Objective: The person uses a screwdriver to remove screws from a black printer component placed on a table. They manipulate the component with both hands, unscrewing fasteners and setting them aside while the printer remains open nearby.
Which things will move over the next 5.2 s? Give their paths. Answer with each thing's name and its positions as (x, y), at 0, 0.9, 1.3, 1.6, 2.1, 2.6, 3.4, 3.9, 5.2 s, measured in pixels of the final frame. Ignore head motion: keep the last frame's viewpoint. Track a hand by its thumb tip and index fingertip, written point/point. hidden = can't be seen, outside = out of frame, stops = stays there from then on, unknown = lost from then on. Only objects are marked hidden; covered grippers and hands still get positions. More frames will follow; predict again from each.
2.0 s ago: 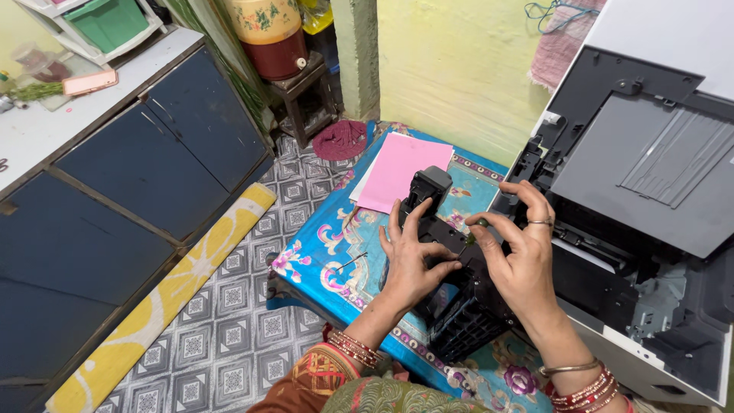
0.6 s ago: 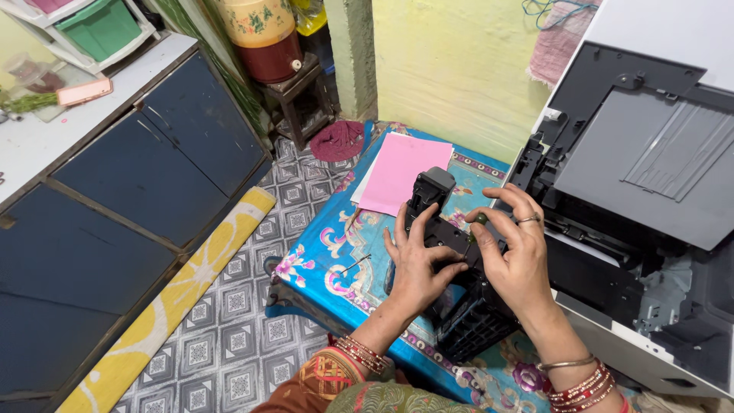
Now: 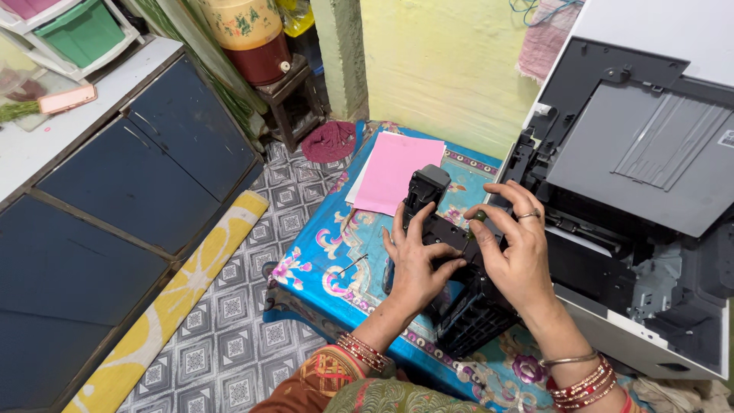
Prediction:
right hand: (472, 223)/(471, 213) (463, 227)/(461, 217) (464, 225)/(460, 215) (461, 225)/(460, 217) (463, 226)/(460, 217) (463, 227)/(467, 217) (464, 230)/(462, 219) (460, 226)/(456, 215) (458, 225)/(457, 216)

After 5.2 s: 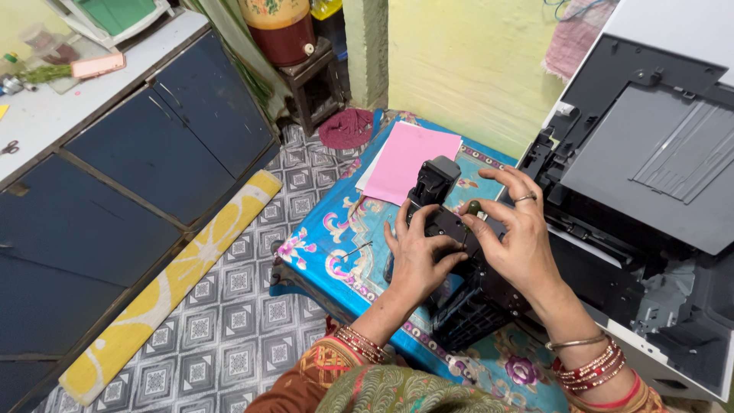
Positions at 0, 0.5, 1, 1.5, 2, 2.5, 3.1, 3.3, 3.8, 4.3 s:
right hand: (464, 220)/(464, 210) (466, 218)/(466, 206) (467, 220)/(472, 209) (472, 223)/(474, 213) (475, 226)/(480, 215) (473, 225)/(479, 211) (477, 224)/(473, 207) (479, 224)/(474, 208) (478, 216)/(474, 210) (483, 215)/(490, 207)

